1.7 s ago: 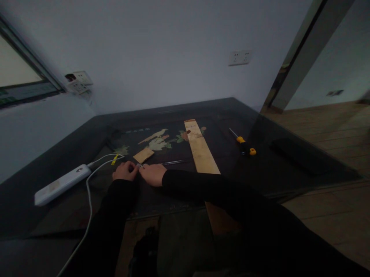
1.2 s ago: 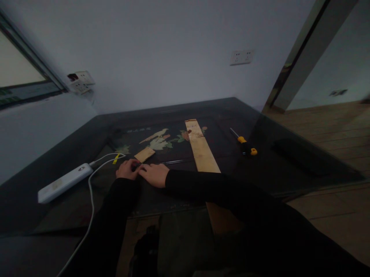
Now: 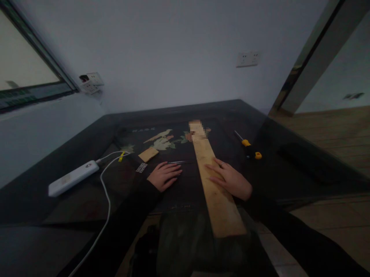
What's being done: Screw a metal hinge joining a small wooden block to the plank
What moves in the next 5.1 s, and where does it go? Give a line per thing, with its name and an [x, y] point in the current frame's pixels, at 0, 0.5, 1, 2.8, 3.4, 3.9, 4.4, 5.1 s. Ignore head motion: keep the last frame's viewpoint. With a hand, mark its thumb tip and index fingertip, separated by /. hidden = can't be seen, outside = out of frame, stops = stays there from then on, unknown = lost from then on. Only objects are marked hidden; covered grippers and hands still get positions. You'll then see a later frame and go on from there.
long wooden plank: [209, 165] [207, 164] [186, 159] [177, 155] stops
yellow and black screwdriver: [248, 148] [248, 148] [248, 148] [246, 145] [233, 144] [182, 150] [156, 144] hidden
small wooden block: [149, 154] [149, 154] [149, 154] [150, 152] [146, 148] [141, 148] stops
left hand: [175, 179]/[183, 171] [175, 178]/[177, 177] [168, 166]/[169, 164] [148, 159]/[152, 153] [146, 152]/[146, 148] [183, 149]/[187, 150] [159, 142]/[158, 147] unknown
right hand: [209, 177]/[206, 165] [200, 180]/[198, 165] [179, 175]/[177, 160] [240, 150]/[237, 142] [232, 149]/[224, 147] [182, 158]/[173, 143] [196, 154]/[194, 142] [198, 157]/[194, 152]

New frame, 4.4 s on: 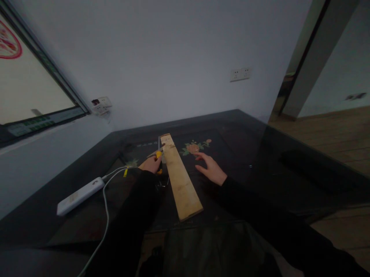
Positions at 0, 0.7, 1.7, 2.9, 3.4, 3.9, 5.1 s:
right hand: [197, 166]/[194, 154] [199, 169]/[194, 165] [180, 192]/[179, 176] [198, 170]/[197, 174] [202, 174]/[208, 181] [200, 176]/[206, 183] [200, 176]/[207, 183]

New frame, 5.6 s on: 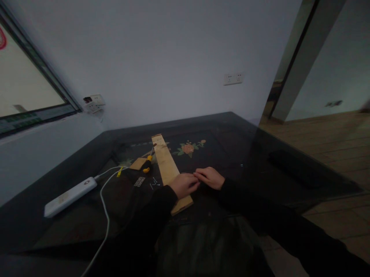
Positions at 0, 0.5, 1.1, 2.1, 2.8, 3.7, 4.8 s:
long wooden plank: [168, 168] [168, 168] [168, 168] [168, 168] [167, 166] [173, 167] [203, 163]
left hand: [199, 184]/[196, 188] [199, 184]/[195, 188] [199, 184]/[196, 188] [197, 182]/[195, 185] [155, 156]/[156, 153] [164, 157]/[164, 156] [196, 156]/[195, 151]
right hand: [194, 175]/[200, 180] [194, 175]/[200, 180] [194, 175]/[200, 181] [194, 175]/[200, 181] [175, 162]/[175, 159] [177, 169]/[174, 159] [207, 166]/[204, 158]

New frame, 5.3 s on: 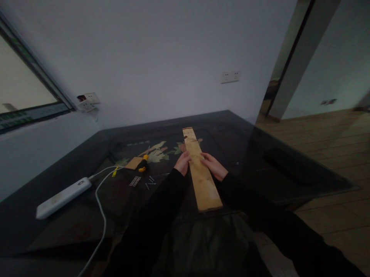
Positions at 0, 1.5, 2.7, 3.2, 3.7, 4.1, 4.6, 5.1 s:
long wooden plank: [198, 162] [198, 162] [198, 164] [198, 164] [198, 163] [199, 164] [202, 170] [201, 171]
yellow and black screwdriver: [144, 161] hidden [185, 148] [207, 143] [215, 150] [214, 154] stops
left hand: [194, 159]/[195, 150] [159, 155]/[161, 151] [186, 155]/[185, 153] [188, 164]/[190, 160] [202, 176]/[209, 168] [205, 176]/[213, 173] [210, 188]/[218, 183] [192, 175]/[198, 166]
right hand: [200, 160]/[199, 154] [200, 162]/[200, 155] [187, 149]/[184, 150] [204, 140]/[205, 136] [211, 150]/[211, 142] [211, 155]/[210, 149] stops

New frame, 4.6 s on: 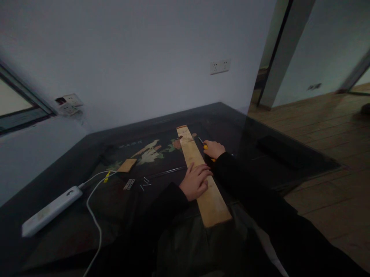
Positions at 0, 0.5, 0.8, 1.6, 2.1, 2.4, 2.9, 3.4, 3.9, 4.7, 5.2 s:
small metal hinge: [129, 184] [129, 184] [129, 184] [129, 184] [129, 184] [129, 184] [129, 184] [129, 184] [129, 183] [165, 169] [166, 167]
bunch of silver screws: [145, 183] [145, 183] [145, 183] [152, 183] [177, 174] [181, 174] [182, 176] stops
left hand: [206, 182]/[213, 176] [187, 172]/[192, 162] [137, 182]/[150, 171] [149, 184]/[153, 180] [173, 177]/[177, 173] [178, 176]/[183, 172] [184, 180]/[186, 173] [185, 182]/[187, 176] [131, 183]/[133, 178] [171, 180]/[169, 170] [166, 169]/[167, 165]
right hand: [205, 151]/[203, 145] [204, 151]/[205, 145] [204, 149]/[208, 144] [202, 144]/[201, 144] [191, 153]/[190, 154] [192, 154]/[190, 154] [192, 156]/[191, 157] stops

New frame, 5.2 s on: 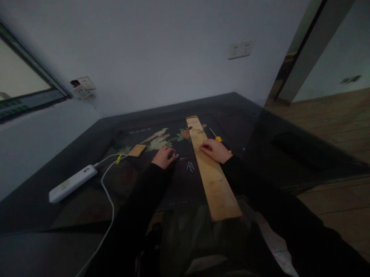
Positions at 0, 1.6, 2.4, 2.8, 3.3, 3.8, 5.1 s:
small metal hinge: [175, 155] [178, 163] [178, 163] [178, 164] [179, 163] [188, 143] [192, 147]
small wooden block: [137, 150] [159, 144] [180, 142] stops
left hand: [175, 157]/[176, 153] [161, 150]/[155, 142] [177, 150]/[178, 145] [177, 168]/[178, 158] [180, 168]/[180, 159] [189, 146]/[187, 144] [197, 153]/[195, 146]
right hand: [201, 148]/[200, 150] [202, 148]/[200, 149] [201, 149]/[199, 147] [201, 148]/[199, 148] [201, 148]/[200, 149] [192, 144]/[194, 148] [191, 148]/[199, 152]

